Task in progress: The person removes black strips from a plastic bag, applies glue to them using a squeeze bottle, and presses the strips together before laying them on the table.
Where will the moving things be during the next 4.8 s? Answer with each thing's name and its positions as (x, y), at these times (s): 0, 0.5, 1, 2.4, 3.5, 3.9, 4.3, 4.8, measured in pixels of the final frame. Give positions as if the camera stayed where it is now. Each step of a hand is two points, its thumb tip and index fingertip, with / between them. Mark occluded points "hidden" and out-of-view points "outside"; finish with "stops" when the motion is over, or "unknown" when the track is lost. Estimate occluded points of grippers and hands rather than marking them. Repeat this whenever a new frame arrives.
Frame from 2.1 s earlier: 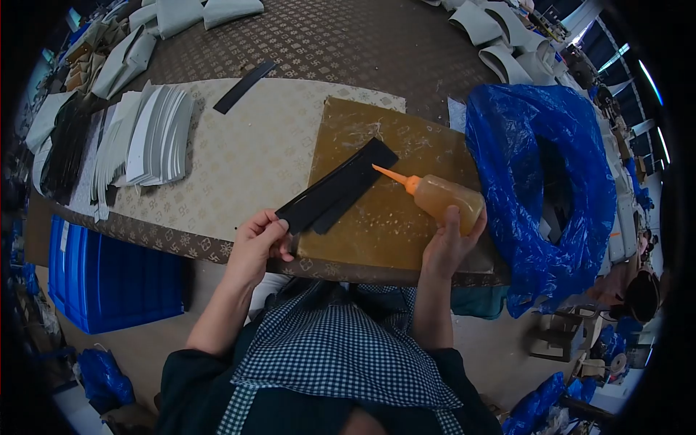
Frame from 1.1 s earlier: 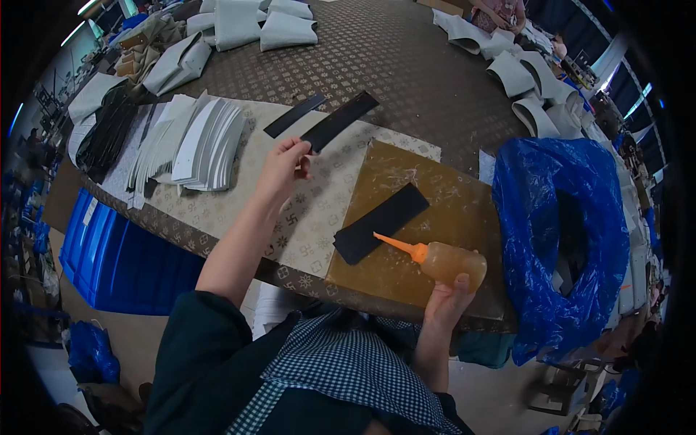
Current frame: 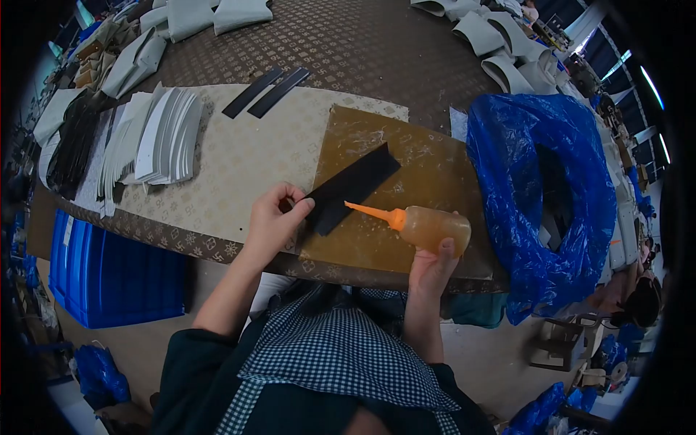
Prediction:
glue squeeze bottle with orange nozzle: (430, 228) (436, 215) (425, 217) (411, 239) (434, 238) stops
black strip: (348, 179) (332, 210) (327, 212) (324, 208) (322, 205) (317, 149) (316, 80) (309, 86)
left hand: (309, 200)/(300, 202) (283, 222)/(289, 224) (293, 234)/(294, 222) (282, 225)/(279, 226) (270, 210)/(265, 218) (252, 161)/(249, 170) (285, 91)/(286, 98) (291, 212)/(287, 208)
right hand: (449, 241)/(456, 216) (446, 225)/(470, 211) (431, 226)/(464, 211) (420, 248)/(447, 226) (456, 250)/(457, 222) stops

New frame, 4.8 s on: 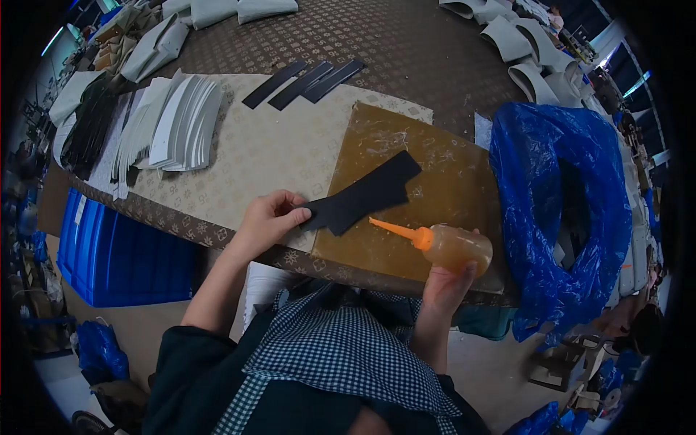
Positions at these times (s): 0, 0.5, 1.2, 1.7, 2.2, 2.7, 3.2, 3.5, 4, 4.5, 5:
glue squeeze bottle with orange nozzle: (454, 247) (459, 226) (410, 237) (448, 227) (435, 226) (407, 248) (442, 240) (444, 239) (448, 241) (452, 232) (443, 215)
black strip: (353, 206) (343, 212) (346, 209) (329, 206) (334, 203) (331, 176) (267, 55) (265, 62) stops
black strip: hidden hidden hidden hidden hidden hidden hidden hidden (372, 187) (349, 210) (343, 206)
left hand: (306, 210)/(302, 205) (293, 227)/(296, 237) (302, 236)/(302, 236) (290, 232)/(284, 237) (287, 229)/(287, 236) (283, 205)/(282, 213) (243, 72)/(246, 77) (264, 116)/(265, 120) (336, 205)/(320, 198) (305, 222)/(310, 221) (304, 232)/(305, 241)
right hand: (474, 264)/(475, 233) (467, 240)/(496, 225) (415, 246)/(450, 223) (457, 240)/(485, 225) (444, 236)/(471, 219) (420, 261)/(439, 226) (456, 252)/(473, 226) (461, 253)/(474, 226) (465, 256)/(477, 228) (463, 246)/(488, 229) (444, 225)/(481, 213)

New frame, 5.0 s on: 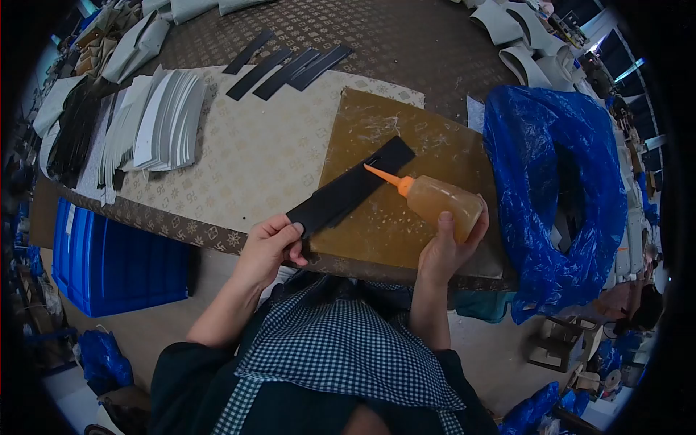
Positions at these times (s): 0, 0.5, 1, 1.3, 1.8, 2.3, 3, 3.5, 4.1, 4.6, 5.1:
glue squeeze bottle with orange nozzle: (440, 202) (427, 224) (451, 223) (402, 248) (445, 228) (447, 228) (447, 229) (451, 213) (396, 231) (464, 225) (414, 246)
black strip: (336, 197) (342, 196) (342, 197) (346, 193) (363, 73) (377, 61) stops
black strip: hidden hidden hidden hidden hidden hidden (362, 179) (342, 198) stops
left hand: (297, 226)/(299, 235) (296, 225)/(299, 229) (295, 221)/(295, 229) (298, 224)/(297, 231) (328, 94)/(323, 103) (322, 159)/(311, 163) (315, 206)/(310, 199) (299, 224)/(302, 209) (299, 228)/(298, 237) (295, 223)/(297, 232) (296, 220)/(295, 233)
right hand: (442, 213)/(479, 198) (439, 238)/(460, 213) (458, 233)/(486, 219) (414, 260)/(437, 227) (462, 243)/(477, 215) (465, 243)/(478, 216) (463, 245)/(476, 217) (458, 225)/(489, 212) (403, 241)/(436, 213) (470, 236)/(499, 224) (422, 258)/(451, 228)

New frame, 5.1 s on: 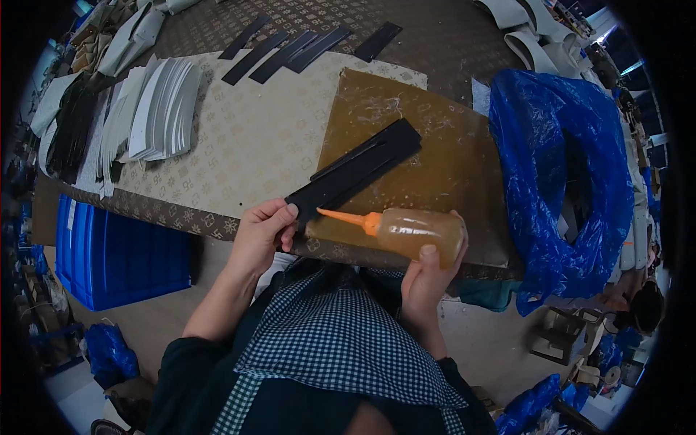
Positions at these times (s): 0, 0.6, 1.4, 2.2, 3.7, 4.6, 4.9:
glue squeeze bottle with orange nozzle: (416, 233) (472, 225) (474, 228) (477, 228) (481, 230) stops
black strip: (343, 182) (348, 177) (349, 172) (358, 165) (355, 176) (310, 134) (278, 131)
left hand: (293, 206)/(292, 218) (288, 185)/(284, 195) (284, 172)/(281, 184) (289, 186)/(286, 180) (302, 178)/(295, 182) (276, 171)/(276, 176) (277, 169)/(284, 176)
right hand: (425, 245)/(455, 214) (492, 241)/(496, 213) (496, 245)/(498, 214) (500, 248)/(498, 215) (505, 248)/(498, 213) stops

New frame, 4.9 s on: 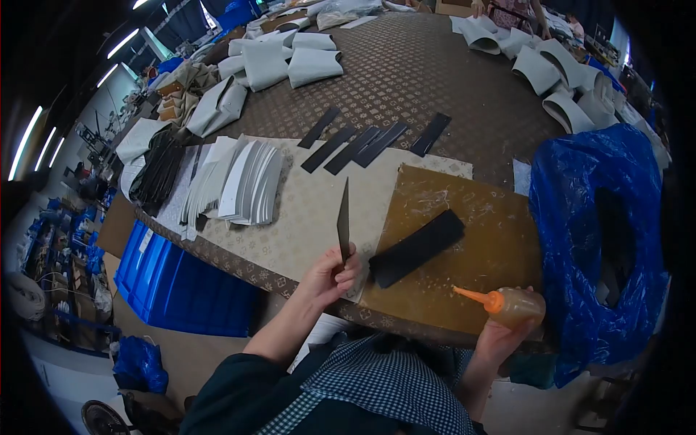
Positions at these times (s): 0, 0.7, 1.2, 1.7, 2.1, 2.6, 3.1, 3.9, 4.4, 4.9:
glue squeeze bottle with orange nozzle: (513, 306) (514, 305) (517, 305) (520, 223) (487, 201) stops
black strip: (344, 221) (371, 235) (390, 230) (382, 226) (383, 225) (402, 251) (407, 262) (392, 261) (400, 246) (426, 156)
black strip: hidden hidden hidden hidden hidden hidden hidden (444, 262) (419, 249) (458, 268)
left hand: (341, 250)/(346, 256) (344, 253)/(345, 261) (345, 252)/(344, 261) (343, 251)/(341, 258) (340, 251)/(339, 258) (350, 254)/(347, 258) (355, 254)/(353, 260) (345, 245)/(344, 246) (344, 233)/(344, 232) (381, 164)/(378, 169)
right hand: (535, 322)/(533, 291) (535, 320)/(532, 290) (537, 320)/(530, 286) (545, 226)/(535, 220) (501, 195)/(510, 206) (458, 235)/(449, 245) (454, 261)/(444, 254) (449, 257)/(449, 257) (470, 254)/(470, 258) (505, 279)/(507, 284)

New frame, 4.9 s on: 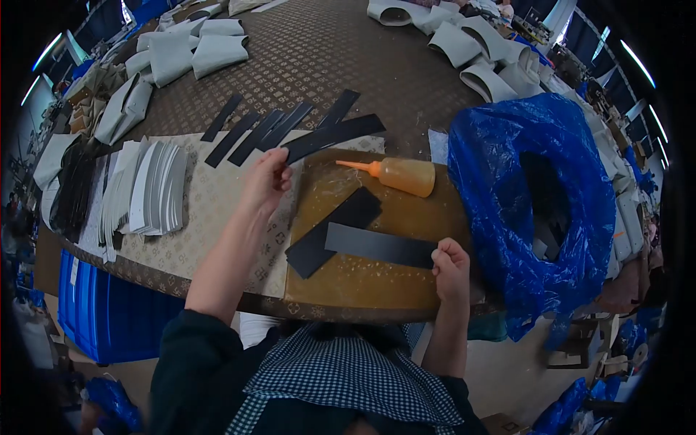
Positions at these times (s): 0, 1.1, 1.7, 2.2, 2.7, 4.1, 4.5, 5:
glue squeeze bottle with orange nozzle: (403, 175) (403, 175) (416, 178) (448, 208) (429, 240) (400, 262) (356, 282) (416, 271)
black strip: (334, 135) (366, 111) stops
black strip: (381, 246) (318, 246) (299, 251) (304, 250) (302, 250) (299, 259) (305, 257) (299, 254)
left hand: (284, 149)/(282, 155) (261, 248)/(262, 261) (255, 265)/(258, 278) (260, 267)/(263, 274) (264, 272)/(265, 279) (263, 277)/(271, 277) (266, 279)/(274, 283) (261, 274)/(267, 274)
right hand: (434, 250)/(436, 255) (435, 189)/(442, 178) (400, 178)/(413, 165) (405, 167)/(422, 153) (376, 204)/(389, 183) (399, 275)/(447, 245) (358, 296)/(399, 257) (424, 285)/(463, 258)

